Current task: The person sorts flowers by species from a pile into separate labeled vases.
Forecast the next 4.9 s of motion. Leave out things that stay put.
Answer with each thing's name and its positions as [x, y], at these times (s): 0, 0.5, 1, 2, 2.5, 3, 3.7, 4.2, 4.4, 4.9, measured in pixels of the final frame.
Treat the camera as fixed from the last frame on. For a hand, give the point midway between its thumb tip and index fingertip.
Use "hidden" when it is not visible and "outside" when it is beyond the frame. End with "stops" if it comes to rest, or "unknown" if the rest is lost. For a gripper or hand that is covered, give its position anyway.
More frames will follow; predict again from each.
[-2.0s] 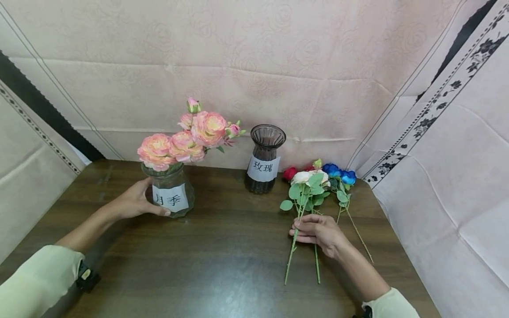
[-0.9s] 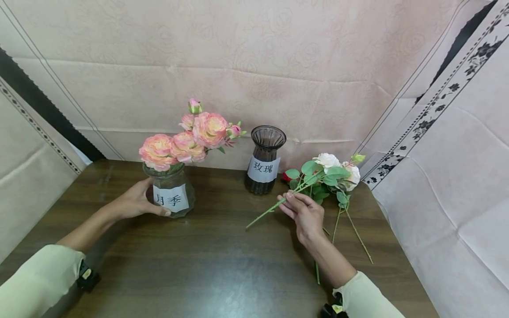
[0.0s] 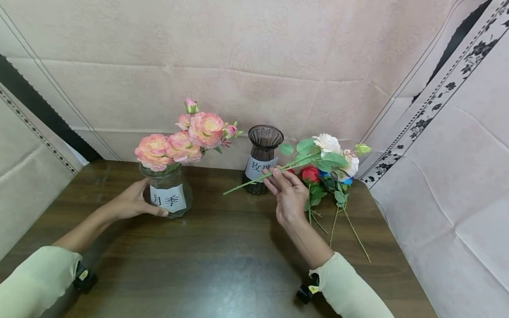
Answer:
white flower sprig: [306, 160] [300, 152] [287, 143] [250, 137] [239, 138] [215, 141] [208, 143] stops
right hand: [273, 168] [265, 159] [250, 150] [210, 151] [196, 152] [179, 159] [182, 161] [180, 168] [188, 172] [214, 181]

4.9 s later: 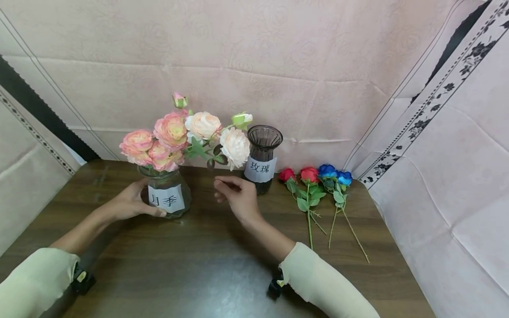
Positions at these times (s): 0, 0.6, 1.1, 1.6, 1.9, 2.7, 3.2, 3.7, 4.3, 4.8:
clear glass vase labeled 月季: [165, 193] [166, 192] [166, 192] [159, 186] [156, 184] [151, 181] stops
left hand: [162, 196] [163, 196] [163, 194] [156, 188] [154, 187] [146, 183] [130, 186] [194, 196] [229, 177] [244, 171]
right hand: [213, 181] [237, 188] [258, 191] [275, 191] [286, 192] [309, 192] [322, 193] [322, 197] [316, 215] [310, 225]

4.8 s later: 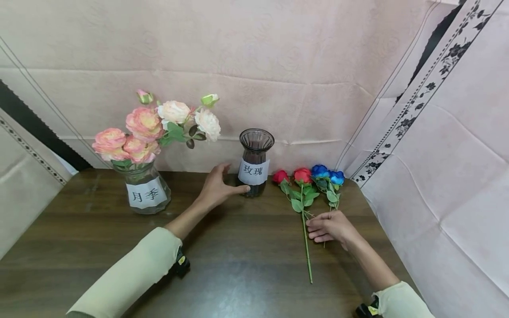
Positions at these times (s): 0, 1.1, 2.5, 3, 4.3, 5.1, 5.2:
large red rose: [303, 204] [304, 204] [308, 184] [323, 172] [348, 141] [345, 132] [343, 131]
left hand: [238, 174] [253, 168] [254, 169] [253, 169] [254, 169] [260, 173] [260, 173]
right hand: [305, 225] [302, 226] [298, 209] [304, 189] [320, 146] [309, 134] [305, 134]

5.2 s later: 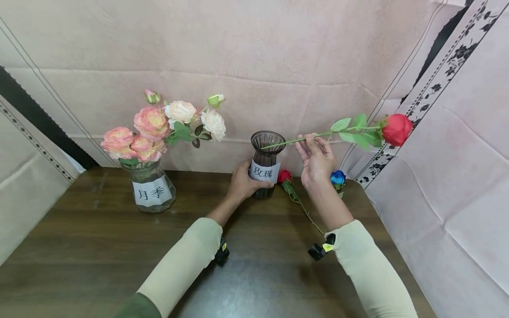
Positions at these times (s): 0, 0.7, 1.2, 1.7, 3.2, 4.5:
large red rose: [348, 132] [318, 117] [299, 126] stops
small red rose: [297, 200] [297, 200] [297, 200] [297, 200] [294, 194] [298, 186]
right hand: [309, 134] [284, 138] [287, 157] [298, 173] [303, 204] [298, 207]

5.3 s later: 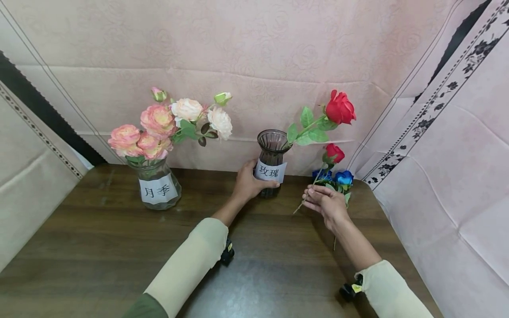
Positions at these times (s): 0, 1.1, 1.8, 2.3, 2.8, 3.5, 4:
small red rose: [321, 173] [357, 146] [358, 130] [325, 129] [310, 137] [314, 141] [314, 141]
right hand: [306, 188] [326, 153] [321, 136] [294, 138] [285, 144] [287, 155] [302, 163]

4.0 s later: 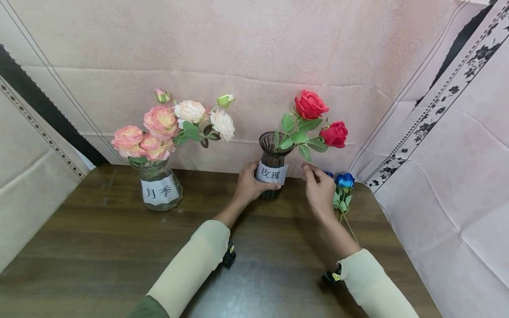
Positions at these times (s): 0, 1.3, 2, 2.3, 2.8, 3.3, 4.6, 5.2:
blue rose: [337, 201] [337, 201] [335, 202] [335, 200] [340, 194] [345, 185] [367, 164] [379, 151]
right hand: [303, 165] [344, 204] [345, 227] [344, 224] [342, 221] [334, 210] [330, 177] [336, 158]

